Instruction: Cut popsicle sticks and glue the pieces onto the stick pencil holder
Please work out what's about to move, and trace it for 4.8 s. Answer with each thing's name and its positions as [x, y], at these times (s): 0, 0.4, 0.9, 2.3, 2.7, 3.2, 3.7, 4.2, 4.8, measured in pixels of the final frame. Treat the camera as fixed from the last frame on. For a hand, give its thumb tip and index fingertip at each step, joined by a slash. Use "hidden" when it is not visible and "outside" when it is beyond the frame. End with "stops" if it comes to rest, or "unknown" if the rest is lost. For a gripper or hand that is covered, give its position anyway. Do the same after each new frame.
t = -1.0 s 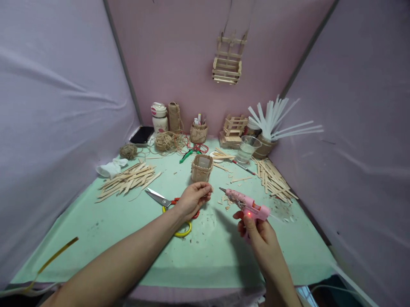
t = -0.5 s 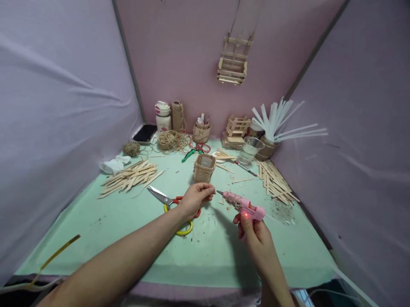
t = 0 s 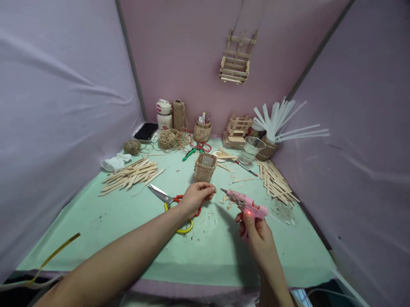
pink hot glue gun: [249, 207] [248, 204] [241, 198] [248, 209] stops
small cut popsicle stick piece: [216, 190] [218, 194] [225, 203] [217, 192] stops
left hand: [219, 187]/[216, 189] [221, 191]/[218, 192] [229, 202]/[224, 199] [220, 190]/[216, 192] stops
right hand: [245, 211]/[238, 219] [237, 208]/[237, 214] [227, 202]/[232, 211] [242, 212]/[237, 221] [241, 213]/[237, 220] [241, 212]/[238, 222] stops

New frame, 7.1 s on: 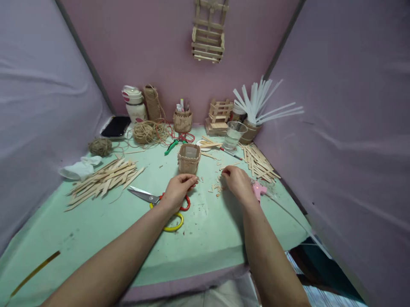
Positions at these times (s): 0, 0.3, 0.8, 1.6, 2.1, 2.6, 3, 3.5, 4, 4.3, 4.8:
small cut popsicle stick piece: hidden hidden hidden [215, 186] [210, 177] [208, 181] [207, 182] [205, 184] stops
left hand: [201, 176]/[198, 179] [202, 176]/[199, 179] [201, 176]/[199, 180] [201, 177]/[199, 180] [201, 177]/[200, 180] [202, 178]/[201, 181] [204, 182]/[203, 185] stops
right hand: [227, 174]/[222, 177] [223, 176]/[219, 178] [221, 177]/[218, 179] [219, 186]/[218, 188] [211, 177]/[211, 179] [210, 177]/[210, 176] [208, 181]/[206, 180] stops

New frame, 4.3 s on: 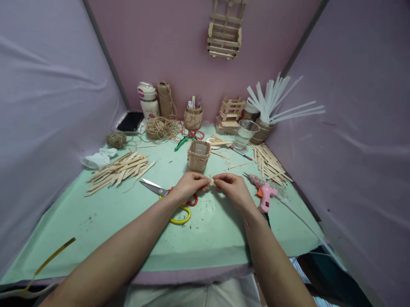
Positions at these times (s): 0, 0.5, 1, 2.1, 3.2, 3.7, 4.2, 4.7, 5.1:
right hand: [214, 180]/[213, 179] [214, 179]/[212, 177] [215, 179]/[215, 183] [215, 179]/[215, 184] [215, 177]/[216, 182] [215, 177]/[216, 184] [215, 177]/[216, 184] [214, 180]/[214, 186] [259, 185]/[258, 191]

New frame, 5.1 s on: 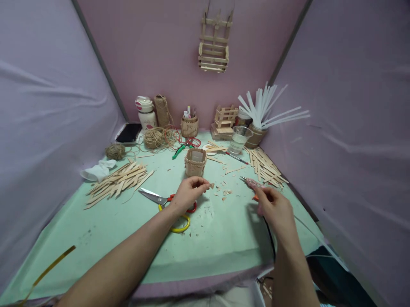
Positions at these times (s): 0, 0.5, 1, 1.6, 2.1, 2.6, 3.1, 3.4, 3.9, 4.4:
pink hot glue gun: [259, 190] [263, 194] [255, 203] [250, 211] [249, 211] [248, 211] [248, 211] [250, 212] [261, 201] [263, 197]
small cut popsicle stick piece: [211, 185] [210, 196] [205, 207] [207, 215] [207, 217] [207, 217] [207, 218] [207, 219] [207, 211] [206, 206]
small cut popsicle stick piece: [213, 186] [212, 197] [207, 209] hidden hidden hidden hidden hidden hidden hidden
left hand: [212, 184]/[210, 186] [203, 201]/[210, 199] [199, 211]/[204, 213] [202, 219]/[207, 224] [203, 219]/[205, 224] [204, 220]/[205, 223] [205, 220]/[205, 222] [204, 219]/[205, 223] [201, 213]/[206, 214] [199, 209]/[205, 207]
right hand: [254, 189]/[254, 195] [259, 202]/[264, 210] [252, 205]/[250, 214] [246, 216]/[248, 231] [245, 218]/[249, 233] [244, 218]/[250, 233] [245, 218]/[251, 232] [246, 220]/[253, 234] [255, 201]/[251, 210] [264, 204]/[265, 201]

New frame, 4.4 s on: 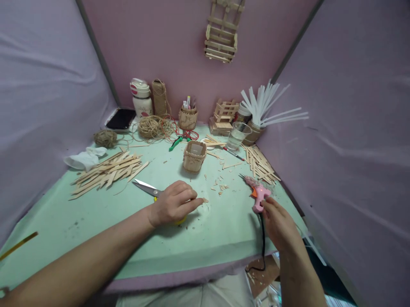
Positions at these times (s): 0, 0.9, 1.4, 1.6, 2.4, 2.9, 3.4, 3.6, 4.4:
small cut popsicle stick piece: [206, 200] [200, 191] [200, 192] [199, 191] [207, 169] [209, 163] stops
left hand: [199, 203]/[205, 201] [197, 191]/[199, 191] stops
right hand: [260, 199]/[260, 196] [205, 192]/[204, 193] [204, 192]/[202, 194] [203, 191]/[202, 194] [210, 168]/[209, 171] [211, 162]/[210, 165] stops

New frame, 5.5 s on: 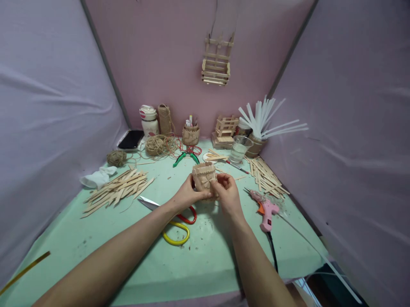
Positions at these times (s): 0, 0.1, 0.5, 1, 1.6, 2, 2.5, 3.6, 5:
square stick pencil holder: [204, 179] [204, 179] [205, 179] [205, 179] [205, 178] [188, 168] [191, 171] stops
left hand: [214, 194]/[205, 174] [214, 194]/[205, 174] [214, 194]/[204, 174] [214, 195]/[204, 174] [213, 193]/[204, 172] [195, 182]/[185, 164] [196, 188]/[187, 162] [94, 164]/[100, 175] [117, 148]/[116, 147]
right hand: [213, 180]/[219, 177] [213, 180]/[219, 176] [214, 180]/[219, 176] [214, 181]/[219, 176] [218, 179]/[221, 175] [222, 178]/[224, 175] [220, 179]/[220, 176] [204, 190]/[205, 192] [183, 215]/[184, 220]

